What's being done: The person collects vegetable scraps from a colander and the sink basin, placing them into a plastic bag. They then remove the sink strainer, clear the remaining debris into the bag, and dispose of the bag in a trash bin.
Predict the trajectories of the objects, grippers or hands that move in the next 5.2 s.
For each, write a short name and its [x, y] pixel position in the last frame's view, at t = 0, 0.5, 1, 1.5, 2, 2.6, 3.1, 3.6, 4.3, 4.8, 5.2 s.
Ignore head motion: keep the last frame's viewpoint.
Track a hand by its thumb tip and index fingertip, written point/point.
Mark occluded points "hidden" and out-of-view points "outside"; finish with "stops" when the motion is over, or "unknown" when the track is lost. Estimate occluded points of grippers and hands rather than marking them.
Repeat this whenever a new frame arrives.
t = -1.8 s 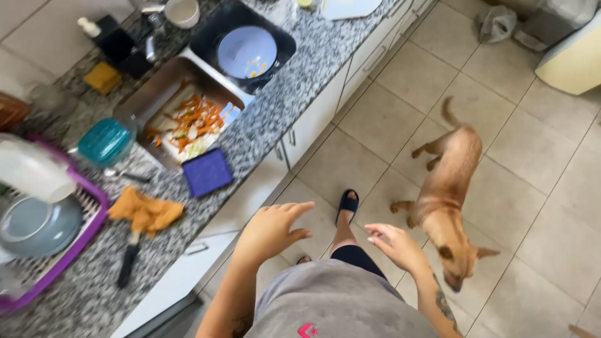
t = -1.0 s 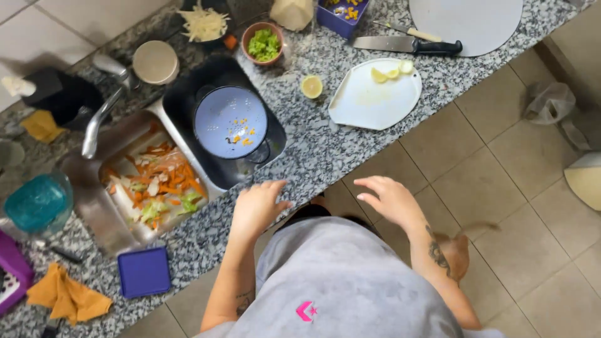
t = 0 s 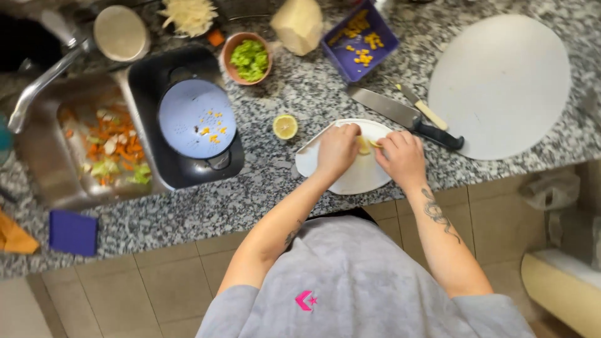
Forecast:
purple plastic container: [361, 42] [361, 42] [361, 42] [361, 42] [361, 42] [361, 42] [363, 42] [353, 69] [243, 115] [192, 125] [203, 115]
lemon half: [285, 127] [285, 127] [285, 127] [284, 131] [305, 124] stops
lemon wedge: [362, 145] [359, 156] [234, 74] [245, 71] stops
lemon wedge: [375, 144] [369, 124] [253, 75] [263, 77] stops
chrome faucet: [45, 80] [45, 80] [45, 80] [45, 80] [45, 80] [45, 80] [45, 80] [45, 80] [45, 80] [45, 80] [33, 87]
handful of corn kernels: [364, 45] [364, 45] [364, 45] [364, 45] [364, 45] [364, 45] [364, 45] [349, 72] [235, 114] [196, 129] [171, 138]
left hand: [358, 142]/[358, 134] [353, 157]/[353, 150] [225, 65]/[219, 59] [236, 61]/[228, 53] [169, 127]/[163, 119] [217, 117]/[203, 106] [212, 122]/[203, 114] [212, 131]/[209, 124] [139, 197]/[129, 193] [8, 214]/[1, 207] [28, 118]/[42, 130]
right hand: [379, 150]/[380, 145] [369, 128]/[373, 126] [250, 71]/[248, 68] [285, 148]/[267, 116] [298, 137]/[288, 109] [288, 125]/[288, 111] [364, 60]/[385, 65] [353, 103]/[369, 85] [246, 147]/[263, 120] [192, 137]/[181, 135] [200, 140]/[209, 129]

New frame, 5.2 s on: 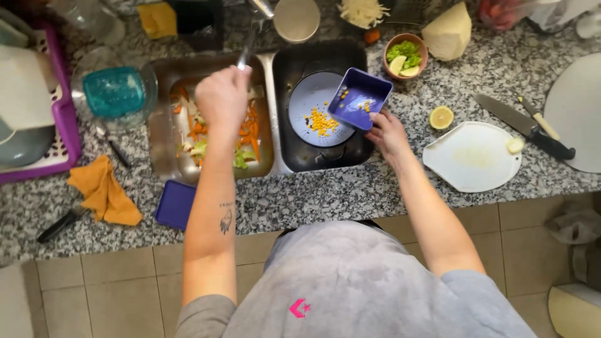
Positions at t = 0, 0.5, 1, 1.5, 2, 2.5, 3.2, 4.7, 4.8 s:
purple plastic container: [360, 98] [324, 90] [314, 87] [331, 86] [354, 84] [375, 75] [524, 63] [498, 64] [498, 64]
chrome faucet: [250, 42] [297, 55] [298, 48] stops
left hand: [245, 68]/[239, 84] [272, 9]/outside [269, 3]/outside [270, 5]/outside [270, 4]/outside [271, 3]/outside [266, 79]/[250, 55] [323, 115]/[327, 110] [322, 113]/[328, 112]
right hand: [371, 115]/[371, 108] [340, 103]/[336, 96] [330, 99]/[325, 91] [346, 100]/[343, 93] [358, 114]/[376, 86] [380, 96]/[397, 85] [526, 87]/[520, 94] [388, 118]/[385, 115] [385, 122]/[382, 119]

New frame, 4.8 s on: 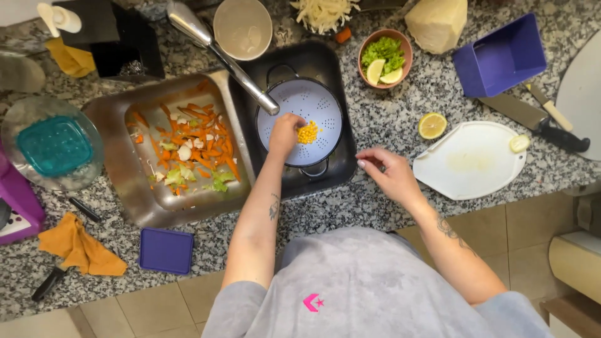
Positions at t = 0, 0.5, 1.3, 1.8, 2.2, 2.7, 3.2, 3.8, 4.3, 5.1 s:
handful of corn kernels: [307, 133] [320, 136] [311, 139] [314, 138] hidden hidden hidden hidden [342, 114] [389, 46]
left hand: [297, 126]/[303, 124] [323, 142]/[320, 138] [295, 138]/[297, 135] [327, 139]/[320, 141] [325, 145]/[319, 151] [302, 125]/[307, 139] [319, 127]/[312, 144] [335, 130]/[329, 124] [296, 138]/[294, 129] [276, 149]/[276, 146]
right hand: [360, 162]/[357, 157] [359, 164]/[355, 160] [323, 163]/[340, 150] [329, 144]/[331, 143] [327, 143]/[329, 144] [333, 152]/[337, 139] [312, 110]/[296, 125] [315, 116]/[306, 126] [345, 88]/[336, 97] [397, 33]/[388, 24]

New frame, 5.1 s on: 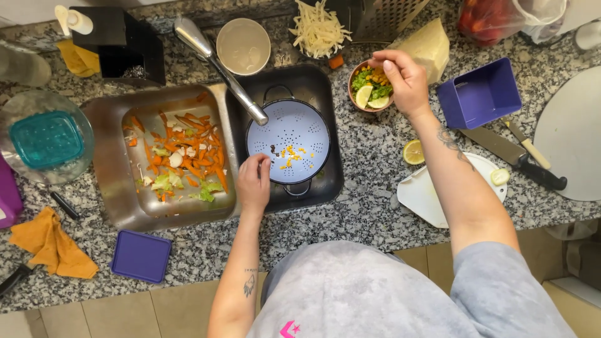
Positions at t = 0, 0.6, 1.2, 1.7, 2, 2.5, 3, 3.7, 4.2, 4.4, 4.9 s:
small clump of corn kernels: [293, 155] [293, 155] [293, 155] [304, 164] [300, 165] hidden hidden hidden hidden [334, 135] [377, 79]
left hand: [266, 161]/[267, 159] [282, 160]/[288, 154] [282, 152]/[289, 143] [290, 162]/[294, 161] [282, 169]/[282, 160] [314, 156]/[313, 153] [321, 165]/[316, 167] [324, 144]/[311, 150] [326, 143]/[320, 134] [321, 146]/[315, 138] [300, 159]/[298, 160]
right hand: [385, 62]/[377, 55] [373, 97]/[351, 83] [329, 158]/[315, 156] [324, 153]/[313, 147] [328, 160]/[325, 159] [323, 153]/[326, 154] [324, 155]/[325, 156] [302, 137]/[293, 139] [318, 142]/[316, 145] [338, 117]/[325, 117] [377, 59]/[388, 64]

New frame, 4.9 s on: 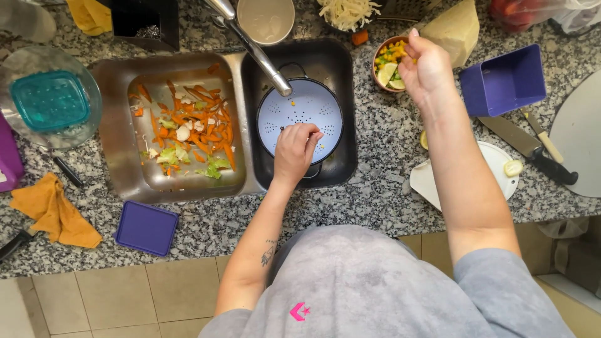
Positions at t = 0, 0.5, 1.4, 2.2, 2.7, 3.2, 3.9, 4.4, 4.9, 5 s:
small clump of corn kernels: [402, 56] [389, 54] stops
left hand: [320, 134]/[316, 135] [287, 141]/[296, 134] [280, 147]/[290, 140] [305, 172]/[305, 164] [299, 166]/[305, 166] [355, 99]/[357, 100] [350, 124]/[353, 105] [230, 199]/[208, 176] [112, 251]/[96, 244] [91, 252]/[80, 246]
right hand: [407, 34]/[414, 41] [408, 54]/[405, 9] [319, 140]/[297, 134] [330, 162]/[326, 160] [397, 55]/[397, 52] [417, 69]/[413, 54] [429, 176]/[434, 158] [375, 186]/[377, 166] [278, 197]/[268, 186] [245, 202]/[232, 191]

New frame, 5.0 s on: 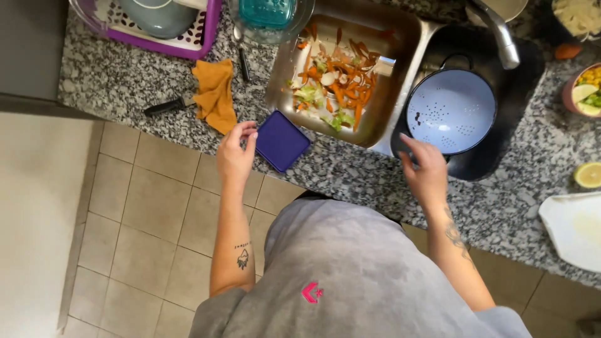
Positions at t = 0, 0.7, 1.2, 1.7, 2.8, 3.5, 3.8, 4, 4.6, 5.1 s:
bunch of carrot and lettuce scraps: [335, 84] [330, 81] [334, 81] [331, 83] [334, 77] [332, 111] [336, 93] [340, 76] [347, 70] [344, 72]
left hand: [257, 134]/[254, 124] [221, 111]/[217, 113] [222, 108]/[217, 111] [221, 110]/[216, 113] [327, 57]/[330, 43] [329, 104]/[322, 108] [334, 91]/[334, 94] [334, 70]/[334, 71] [344, 72]/[343, 69] [344, 74]/[340, 69]
right hand: [401, 151]/[402, 135] [339, 86]/[339, 88] [332, 77]/[332, 79] [341, 78]/[341, 76] [344, 69]/[346, 51] [333, 101]/[341, 107] [327, 97]/[336, 101] [327, 88]/[337, 90] [335, 88]/[346, 85] [337, 92]/[348, 84]

